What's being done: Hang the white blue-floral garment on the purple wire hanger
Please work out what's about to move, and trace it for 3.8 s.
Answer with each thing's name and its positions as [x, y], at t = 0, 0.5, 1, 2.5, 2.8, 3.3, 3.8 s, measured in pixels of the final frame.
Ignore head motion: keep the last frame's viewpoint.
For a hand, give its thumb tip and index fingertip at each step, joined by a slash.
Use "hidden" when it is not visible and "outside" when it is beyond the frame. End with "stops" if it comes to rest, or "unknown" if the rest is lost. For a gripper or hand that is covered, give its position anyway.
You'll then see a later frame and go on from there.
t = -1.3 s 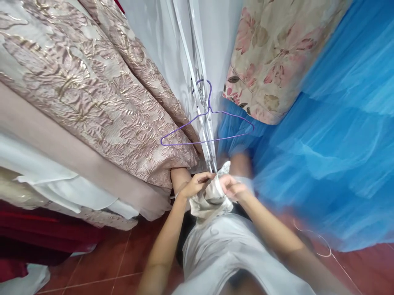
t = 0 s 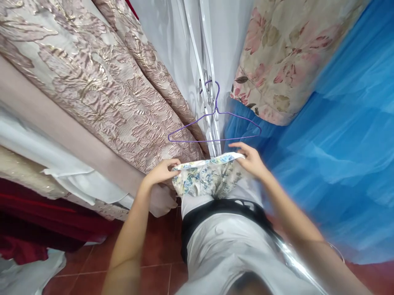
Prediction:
white blue-floral garment: [206, 175] [196, 163] [184, 164] [184, 160] [184, 164] [184, 161] [196, 161]
left hand: [179, 173]/[180, 171] [158, 142]/[163, 140] [142, 144]/[148, 137] [152, 127]/[160, 127] [159, 130]/[163, 132] [169, 128]/[170, 131] [193, 123]/[200, 120]
right hand: [233, 156]/[228, 147] [219, 152]/[217, 139] [210, 157]/[209, 150] [224, 154]/[222, 156] [226, 150]/[226, 155] [216, 153]/[216, 157] [208, 174]/[215, 153]

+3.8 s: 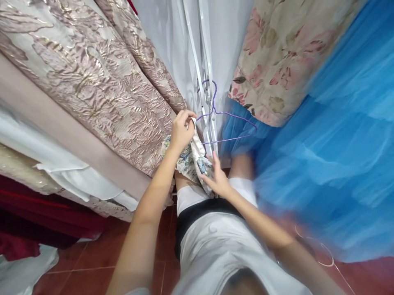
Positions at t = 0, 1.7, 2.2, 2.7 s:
white blue-floral garment: [192, 161] [220, 162] [228, 159] [219, 157]
purple wire hanger: [214, 125] [214, 125] [226, 113] [216, 114]
left hand: [190, 123]/[197, 120] [189, 123]/[198, 120] [203, 110]/[212, 107] [190, 109]/[196, 106]
right hand: [204, 174]/[212, 153] [268, 132]/[239, 146] [280, 111]/[270, 124] [258, 112]/[254, 122]

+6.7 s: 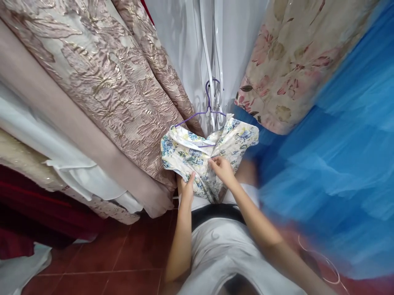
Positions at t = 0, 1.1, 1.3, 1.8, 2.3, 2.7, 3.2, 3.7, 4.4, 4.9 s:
white blue-floral garment: [206, 161] [205, 162] [206, 164] [209, 158] [208, 156] [208, 151] [212, 155] [209, 153] [224, 164] [222, 187]
left hand: [194, 172]/[188, 167] [190, 173]/[183, 169] [193, 175]/[176, 171] [215, 169]/[216, 169] [217, 171]/[217, 173] [221, 175]/[219, 177] [201, 136]/[204, 127] [187, 108]/[185, 112] [196, 158]/[198, 159] [223, 177]/[225, 173]
right hand: [210, 160]/[211, 162] [209, 161]/[212, 167] [210, 163]/[214, 171] [214, 164]/[215, 170] [215, 156]/[218, 164] [211, 129]/[214, 133] [212, 127]/[217, 137] [210, 146]/[213, 152] [212, 174]/[216, 177] [224, 178]/[225, 181]

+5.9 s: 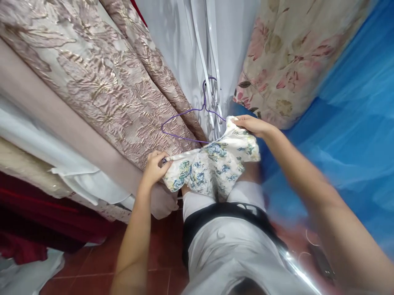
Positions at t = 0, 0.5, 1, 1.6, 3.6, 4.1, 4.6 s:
white blue-floral garment: [212, 164] [212, 156] [207, 156] [209, 150] hidden [212, 161] [216, 161]
purple wire hanger: [203, 124] [203, 124] [203, 124] [203, 124] hidden [220, 121] [220, 121]
left hand: [171, 162]/[169, 161] [167, 135]/[172, 125] [163, 135]/[168, 134] [164, 118]/[167, 114] unknown
right hand: [225, 122]/[233, 127] [229, 122]/[234, 127] [240, 118]/[242, 127] [237, 121]/[242, 130] [211, 220]/[200, 212] [220, 173]/[219, 172] [220, 171]/[224, 178]

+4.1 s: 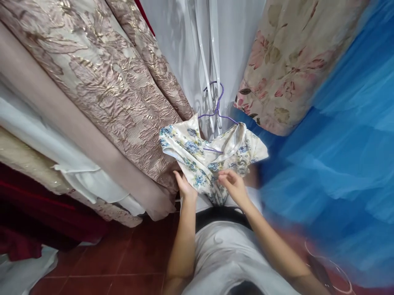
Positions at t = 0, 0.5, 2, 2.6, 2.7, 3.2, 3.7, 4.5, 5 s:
white blue-floral garment: [211, 164] [214, 164] [219, 157] [220, 155] [222, 158] [233, 156] [242, 151] [247, 166] [247, 201]
left hand: [177, 169]/[190, 162] [191, 175]/[185, 170] [217, 129]/[218, 124] [175, 129]/[174, 132] [171, 139]/[173, 142] [207, 161]/[209, 162] [256, 155]/[255, 161] [248, 164]/[247, 168] [239, 191]/[238, 193]
right hand: [218, 176]/[217, 176] [218, 175]/[222, 182] [221, 127]/[224, 133] [221, 167]/[223, 170] [221, 172]/[222, 175] [234, 174]/[235, 176] [250, 172]/[258, 158] [248, 162]/[244, 163] [264, 181]/[271, 188]

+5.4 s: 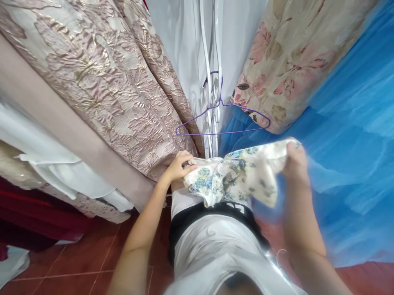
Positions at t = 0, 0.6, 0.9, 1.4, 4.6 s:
white blue-floral garment: [234, 174] [205, 163] [199, 164] [203, 161] [198, 156]
purple wire hanger: [222, 118] [222, 118] [222, 118] [221, 122] [204, 121]
left hand: [195, 165]/[192, 166] [168, 136]/[173, 135] [160, 142]/[158, 141] [186, 126]/[189, 122] [169, 167]/[182, 160]

